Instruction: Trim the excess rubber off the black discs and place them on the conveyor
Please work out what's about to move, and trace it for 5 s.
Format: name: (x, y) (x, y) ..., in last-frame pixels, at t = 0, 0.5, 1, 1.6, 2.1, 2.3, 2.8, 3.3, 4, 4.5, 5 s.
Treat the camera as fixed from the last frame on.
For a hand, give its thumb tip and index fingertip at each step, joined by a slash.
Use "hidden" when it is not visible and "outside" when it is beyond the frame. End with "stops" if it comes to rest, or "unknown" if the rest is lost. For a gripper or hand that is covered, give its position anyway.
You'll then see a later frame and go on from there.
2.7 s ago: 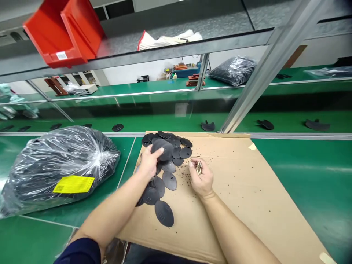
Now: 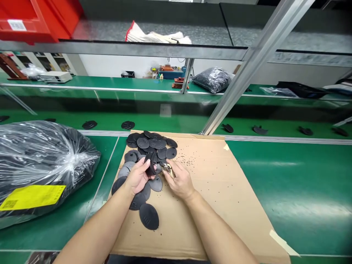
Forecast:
small metal cutters: (167, 169) (167, 168) (168, 168) (170, 169) (168, 170) (167, 171) (160, 176) (158, 176) (157, 176) (159, 176) (177, 155)
black rubber disc piece: (151, 164) (150, 164) (150, 164) (151, 163) (151, 162) (151, 163) (149, 170) (150, 171) (150, 171) (153, 170) (153, 163)
left hand: (151, 160)/(150, 161) (152, 161)/(152, 161) (152, 161)/(152, 160) (152, 161)/(152, 161) (151, 160)/(149, 153) (150, 160)/(148, 154) (152, 160)/(154, 160) (153, 161)/(154, 161) (153, 161)/(155, 161) (154, 160)/(156, 160) (151, 162)/(151, 159)
right hand: (165, 171)/(165, 159) (166, 170)/(165, 159) (170, 170)/(166, 161) (165, 171)/(163, 165) (166, 172)/(162, 166) (165, 173)/(161, 167) (160, 179)/(156, 170) (161, 181)/(155, 172) (162, 181)/(156, 170) (162, 181)/(156, 171) (176, 158)/(174, 151)

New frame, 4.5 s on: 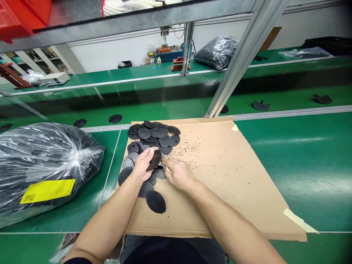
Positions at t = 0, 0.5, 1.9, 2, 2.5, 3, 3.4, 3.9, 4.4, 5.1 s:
small metal cutters: (163, 164) (180, 142) (172, 149) (172, 149) (170, 151) (170, 152) (170, 153) (168, 156) (167, 160) (181, 149)
black rubber disc piece: (155, 159) (161, 151) (157, 151) (157, 152) (158, 153) (159, 155) (158, 155) (158, 151) (161, 152) (159, 148)
flat black oval insert: (174, 141) (173, 141) (161, 153) (161, 153) (161, 153) hidden hidden hidden hidden hidden
left hand: (155, 149)/(157, 149) (152, 151)/(152, 149) (158, 153)/(156, 148) (159, 154)/(157, 148) (158, 154)/(158, 150) (159, 156)/(159, 151) (159, 156)/(158, 152) (155, 150)/(155, 145) (156, 153)/(160, 148) (152, 149)/(151, 144)
right hand: (166, 169)/(159, 159) (179, 145)/(176, 138) (164, 152)/(167, 150) (164, 152)/(167, 152) (162, 152)/(164, 153) (160, 156)/(165, 158) (160, 156)/(162, 155) (160, 159)/(159, 153) (163, 160)/(158, 156) (174, 147)/(174, 143)

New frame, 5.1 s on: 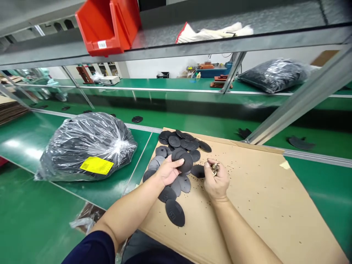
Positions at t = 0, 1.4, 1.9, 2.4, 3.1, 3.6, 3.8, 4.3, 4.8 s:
small metal cutters: (215, 169) (228, 169) (221, 166) (203, 165) (196, 169) (194, 171) (193, 171) (200, 170) (196, 170)
black rubber disc piece: (182, 160) (171, 123) stops
black rubber disc piece: (244, 133) (252, 138) (235, 150) (200, 175) (176, 162) (176, 163) (176, 162) (181, 159) (180, 163)
left hand: (184, 160)/(183, 154) (247, 141)/(238, 138) unknown
right hand: (206, 165)/(207, 160) (224, 163)/(224, 160) (213, 163)/(224, 160) (198, 170)/(203, 160) (194, 172)/(193, 161) (195, 173)/(190, 164) (196, 174)/(190, 165) (197, 170)/(194, 163) (195, 173)/(192, 164)

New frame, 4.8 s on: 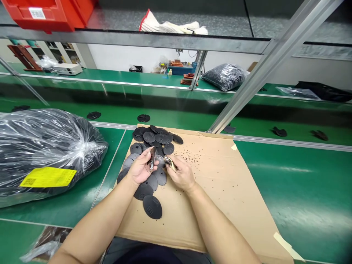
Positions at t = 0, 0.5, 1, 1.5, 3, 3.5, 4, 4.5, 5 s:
small metal cutters: (169, 162) (163, 167) (161, 167) (160, 167) (179, 166) (176, 161) (175, 162) (176, 163) (175, 166)
black rubber disc piece: (153, 158) (149, 161) (150, 161) (150, 161) (156, 160) (156, 159) (157, 162) (159, 164) (158, 160)
flat black oval insert: (176, 162) (176, 162) (176, 162) (176, 162) (169, 166) (165, 161) (167, 163) hidden hidden
left hand: (152, 153)/(153, 148) (155, 153)/(156, 151) (156, 154)/(157, 152) (156, 154)/(157, 152) (166, 164)/(163, 158) (165, 163)/(162, 157) (165, 164)/(163, 159) (166, 167)/(164, 161) (162, 160)/(161, 152)
right hand: (169, 165)/(165, 157) (164, 169)/(159, 160) (164, 170)/(159, 162) (166, 171)/(158, 164) (172, 167)/(171, 161) (169, 163)/(170, 162) (166, 164)/(166, 164) (166, 166)/(172, 168) (166, 167)/(165, 160)

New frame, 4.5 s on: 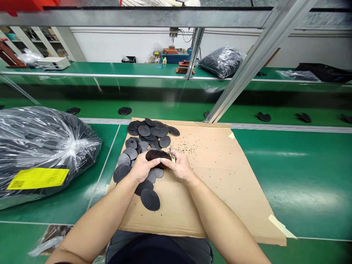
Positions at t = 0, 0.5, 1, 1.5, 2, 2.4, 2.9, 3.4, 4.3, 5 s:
small metal cutters: (172, 155) (171, 158) (168, 165) (170, 163) (193, 147) (196, 149) (195, 150) (192, 147) (167, 155) (166, 156)
black rubber disc piece: (156, 157) (155, 153) (156, 158) (156, 153) (151, 106) (151, 113) stops
black rubber disc piece: (206, 114) (206, 114) (206, 114) (206, 114) (206, 114) (206, 114) (204, 117) (188, 119) (148, 150) (148, 151)
left hand: (161, 160)/(160, 154) (157, 153)/(156, 145) (158, 154)/(161, 149) (158, 153)/(156, 144) (159, 110)/(160, 102) (199, 116)/(196, 110) (206, 116)/(202, 110) (186, 125)/(180, 117) (150, 151)/(149, 144) (150, 151)/(149, 144)
right hand: (161, 159)/(168, 160) (162, 160)/(160, 153) (163, 163)/(157, 159) (164, 161)/(160, 156) (188, 143)/(187, 142) (193, 143)/(191, 142) (191, 145)/(191, 143) (183, 145)/(192, 140) (163, 156)/(163, 147) (168, 156)/(163, 149)

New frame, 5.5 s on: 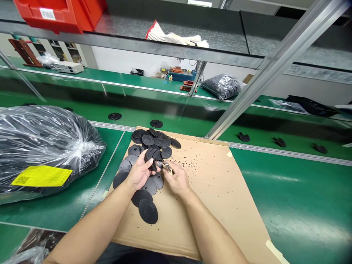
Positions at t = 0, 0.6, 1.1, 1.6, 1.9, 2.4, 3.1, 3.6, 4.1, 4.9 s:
small metal cutters: (167, 167) (167, 168) (159, 171) (157, 172) (157, 172) (165, 170) (180, 166) (176, 169) (178, 164) (173, 167)
black rubber disc piece: (152, 158) (152, 162) (151, 166) (152, 167) (153, 167) (149, 158) (151, 156) (157, 164) (154, 161) (157, 165)
flat black oval insert: hidden hidden hidden hidden hidden (157, 179) (168, 165) (167, 168) (165, 164) hidden
left hand: (155, 159)/(153, 150) (152, 157)/(150, 153) (155, 158)/(155, 157) (155, 159)/(155, 157) (156, 159)/(155, 158) (149, 153)/(145, 151) (156, 159)/(153, 157) (165, 169)/(161, 160) (162, 166)/(157, 158) (162, 168)/(160, 162)
right hand: (165, 169)/(161, 164) (165, 170)/(161, 163) (160, 174)/(157, 166) (162, 176)/(158, 166) (163, 175)/(158, 170) (163, 174)/(161, 171) (171, 165)/(173, 162) (168, 168)/(168, 166) (168, 166)/(171, 167) (164, 167)/(166, 170)

